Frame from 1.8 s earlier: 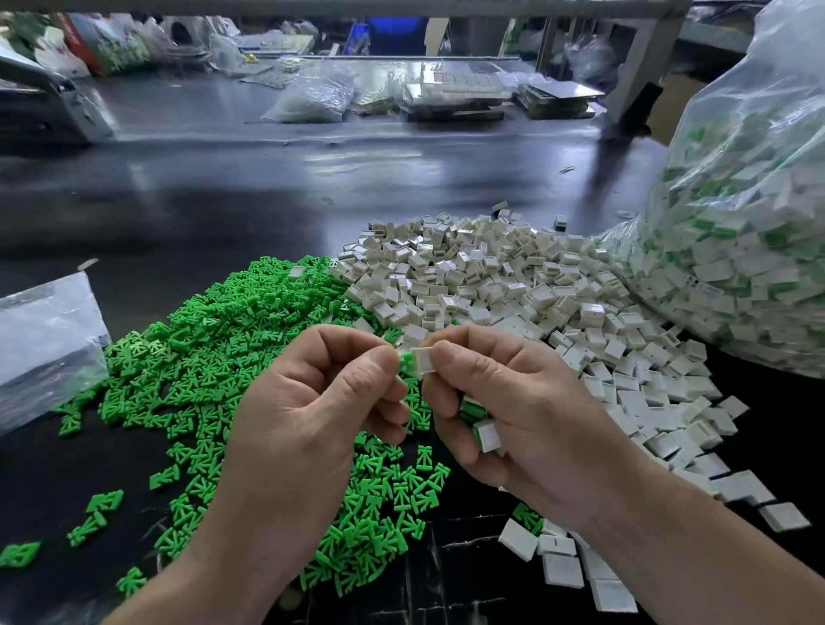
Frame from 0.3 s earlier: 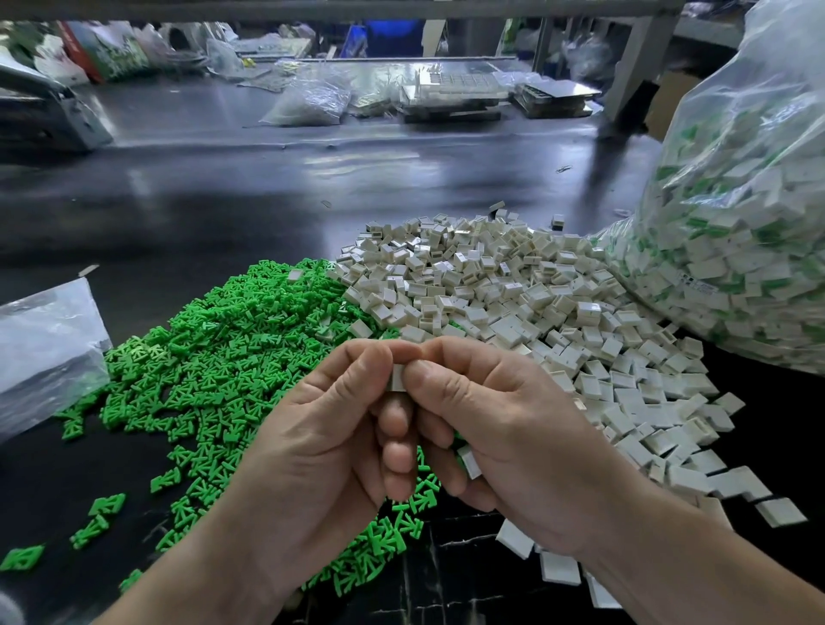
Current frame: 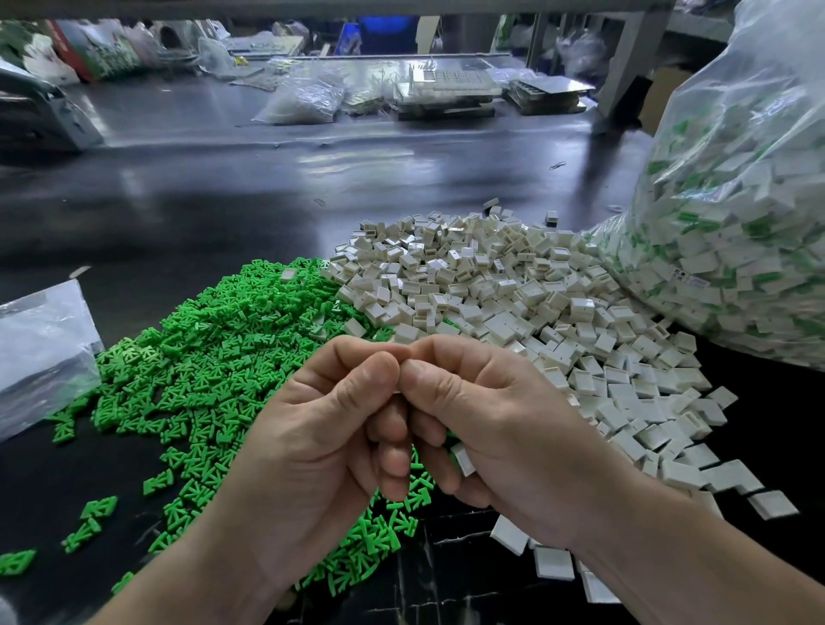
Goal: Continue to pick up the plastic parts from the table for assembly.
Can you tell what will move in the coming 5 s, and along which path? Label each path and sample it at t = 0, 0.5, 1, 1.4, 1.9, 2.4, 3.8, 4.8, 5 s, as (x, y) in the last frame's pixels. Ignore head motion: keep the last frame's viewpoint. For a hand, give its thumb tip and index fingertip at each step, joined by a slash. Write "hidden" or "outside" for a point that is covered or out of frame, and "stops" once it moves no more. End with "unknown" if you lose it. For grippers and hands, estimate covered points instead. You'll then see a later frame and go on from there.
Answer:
bunch of assembled white and green parts: (463, 457) (463, 432) (500, 384) (494, 382) (501, 390) (496, 393) (481, 443) (492, 398) (485, 410)
white plastic cap: (397, 368) (409, 357) (475, 350) (476, 349) hidden hidden hidden hidden hidden
green plastic clip: hidden (397, 355) (461, 363) (474, 366) hidden hidden hidden hidden hidden
white plastic cap: hidden hidden hidden (416, 402) (412, 406) (401, 398) (405, 394) (444, 349) (432, 360)
left hand: (401, 386)/(407, 366) (409, 379)/(405, 352) (409, 379)/(393, 292) (414, 405)/(413, 393) (415, 415)/(419, 395) (425, 404)/(395, 391) (431, 419)/(434, 372) (366, 385)/(362, 392) (358, 367)/(356, 380)
right hand: (398, 368)/(397, 406) (406, 351)/(418, 401) (463, 320)/(443, 320) (455, 318)/(446, 333) (449, 331)/(442, 331) (439, 340)/(441, 343) (408, 388)/(426, 414) (431, 353)/(432, 355) (424, 359)/(411, 368)

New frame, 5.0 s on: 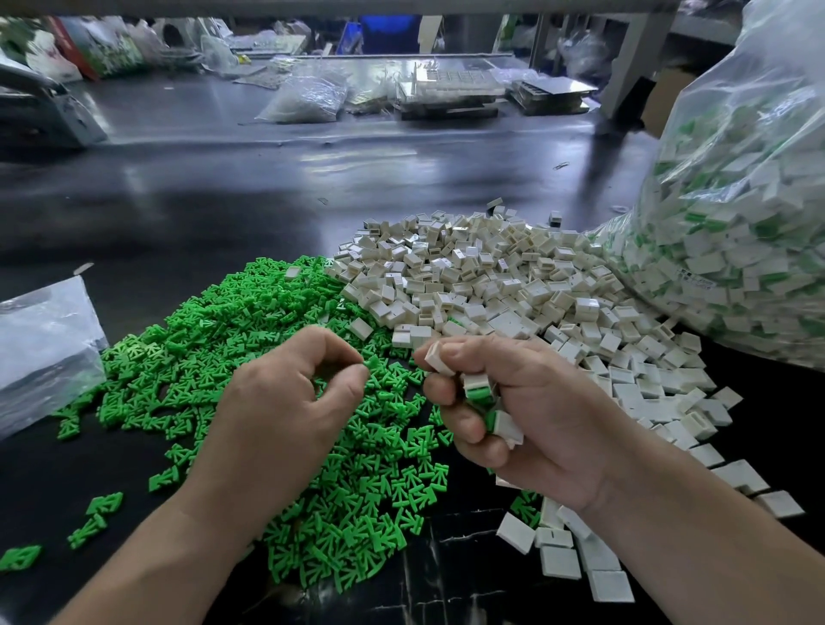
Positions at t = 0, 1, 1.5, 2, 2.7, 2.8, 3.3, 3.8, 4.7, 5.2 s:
bunch of assembled white and green parts: (492, 408) (487, 424) (477, 424) (476, 437) (478, 430) (477, 431) (473, 433) (466, 426) (481, 437) (477, 435)
white plastic cap: (440, 358) (423, 371) (419, 372) (418, 391) (419, 376) (419, 377) (414, 386) (413, 379) stops
green plastic clip: hidden hidden (408, 369) (406, 377) (406, 377) (406, 377) hidden hidden (410, 386) (413, 378)
left hand: (365, 365)/(362, 378) (392, 364)/(392, 346) (405, 385)/(407, 365) (407, 371)/(424, 363) (400, 374)/(396, 374) (399, 373)/(398, 374) (418, 369)/(412, 375) (395, 378)/(410, 373) (407, 378)/(437, 358) (410, 379)/(435, 353)
right hand: (432, 357)/(419, 366) (419, 373)/(415, 379) (417, 371)/(401, 376) (414, 380)/(410, 416) (407, 370)/(418, 404) (410, 369)/(418, 404) (411, 376)/(417, 416) (412, 373)/(414, 405) (418, 375)/(385, 393) (423, 366)/(390, 396)

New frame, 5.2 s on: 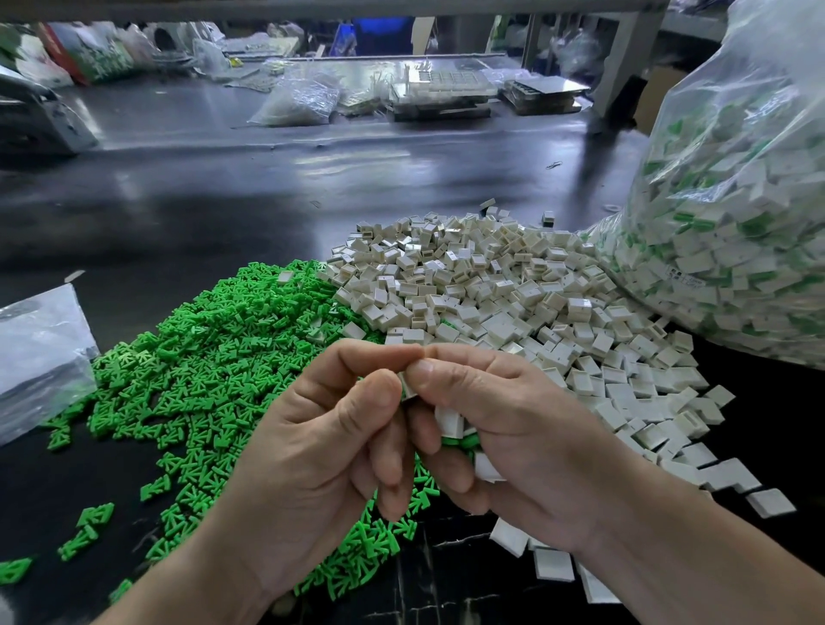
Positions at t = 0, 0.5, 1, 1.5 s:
bunch of assembled white and green parts: (467, 439) (459, 448) stops
white plastic cap: (407, 385) (400, 397) stops
left hand: (397, 386)/(423, 358) (383, 368)/(413, 356) (434, 417)/(422, 350) (442, 408)/(427, 374)
right hand: (412, 372)/(380, 401) (387, 375)/(391, 416) (387, 386)/(421, 442) (392, 384)/(421, 435)

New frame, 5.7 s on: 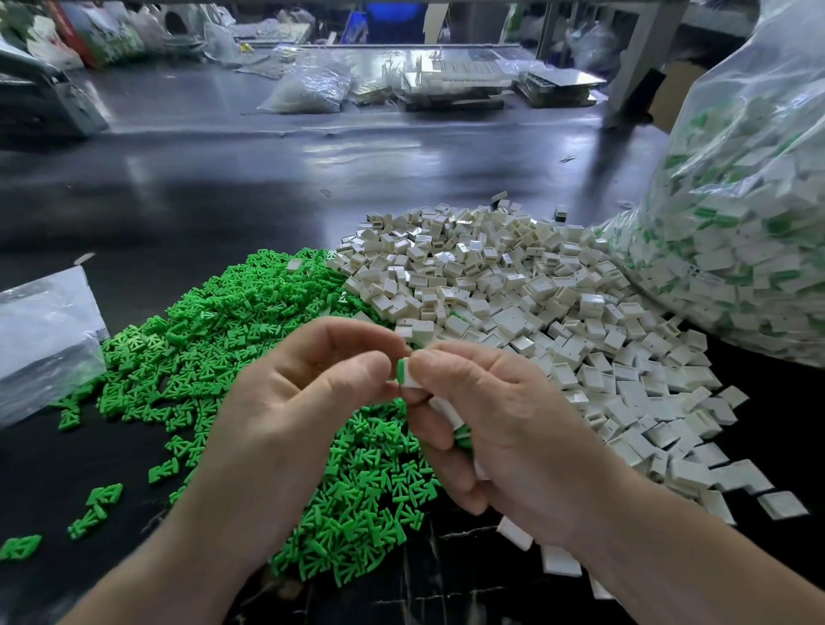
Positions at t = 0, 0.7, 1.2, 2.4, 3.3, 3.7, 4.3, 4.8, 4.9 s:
bunch of assembled white and green parts: (458, 429) (449, 435) (455, 440) (448, 438) (441, 435) (499, 375) (526, 381) (518, 392) (516, 395)
white plastic cap: (411, 372) (402, 396) (406, 403) (399, 399) (397, 385) (482, 333) hidden hidden hidden
green plastic clip: (401, 372) hidden hidden hidden hidden (482, 350) hidden hidden hidden
left hand: (384, 366)/(408, 353) (395, 406)/(413, 389) (390, 401)/(396, 395) (384, 392)/(388, 389) (403, 383)/(393, 395) (379, 362)/(374, 288) (443, 418)/(450, 390) (425, 408)/(431, 401) (433, 416)/(437, 396)
right hand: (457, 356)/(462, 405) (401, 382)/(403, 424) (397, 382)/(407, 431) (396, 381)/(407, 428) (394, 367)/(393, 414) (474, 324)/(452, 317) (469, 331)/(460, 324) (435, 386)/(439, 387) (431, 391)/(437, 388)

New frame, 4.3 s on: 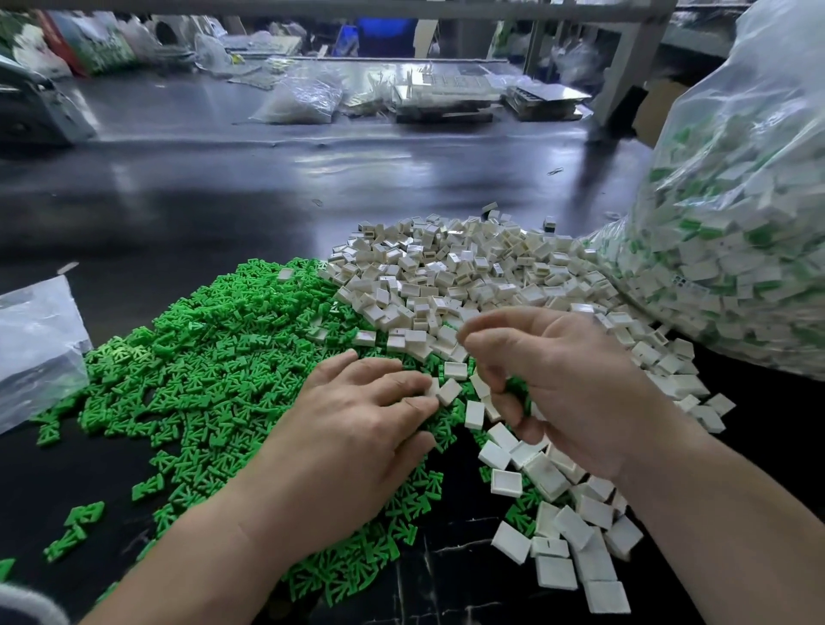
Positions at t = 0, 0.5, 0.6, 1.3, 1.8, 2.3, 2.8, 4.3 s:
bunch of assembled white and green parts: (520, 390) (511, 402) (510, 405) (495, 426) (488, 419) (478, 419) (466, 430) (469, 437)
white plastic cap: (432, 388) (429, 398) (429, 398) (428, 387) (428, 375) (423, 371) (410, 381) (414, 373)
green plastic clip: hidden hidden hidden hidden hidden hidden (384, 373) (403, 374)
left hand: (437, 429)/(443, 400) (419, 419)/(425, 412) (427, 427)/(430, 407) (423, 403)/(433, 379) (371, 388)/(355, 373) (377, 395)/(368, 410) (378, 388)/(388, 362) (403, 380)/(435, 343)
right hand: (462, 341)/(453, 334) (428, 397)/(432, 397) (424, 402)/(430, 398) (427, 383)/(430, 409) (421, 379)/(431, 387) (418, 361)/(417, 389) (402, 375)/(409, 402) (420, 365)/(392, 385)

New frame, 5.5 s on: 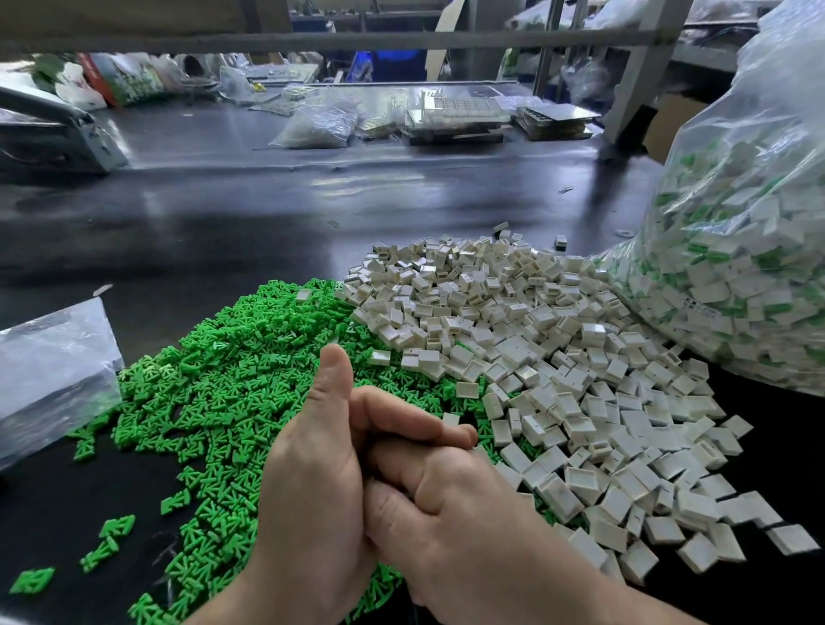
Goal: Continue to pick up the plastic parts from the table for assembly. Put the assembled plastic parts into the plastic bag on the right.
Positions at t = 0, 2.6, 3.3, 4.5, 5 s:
white plastic cap: hidden hidden (472, 426) (469, 370) (458, 395)
left hand: (335, 349)/(438, 437) (437, 424)/(410, 397) (392, 437)/(393, 405) (384, 387)/(396, 360) (413, 397)/(399, 389)
right hand: (350, 476)/(340, 483) (677, 350)/(674, 254) (453, 427)/(455, 373) (461, 382)/(439, 377) (452, 384)/(433, 365)

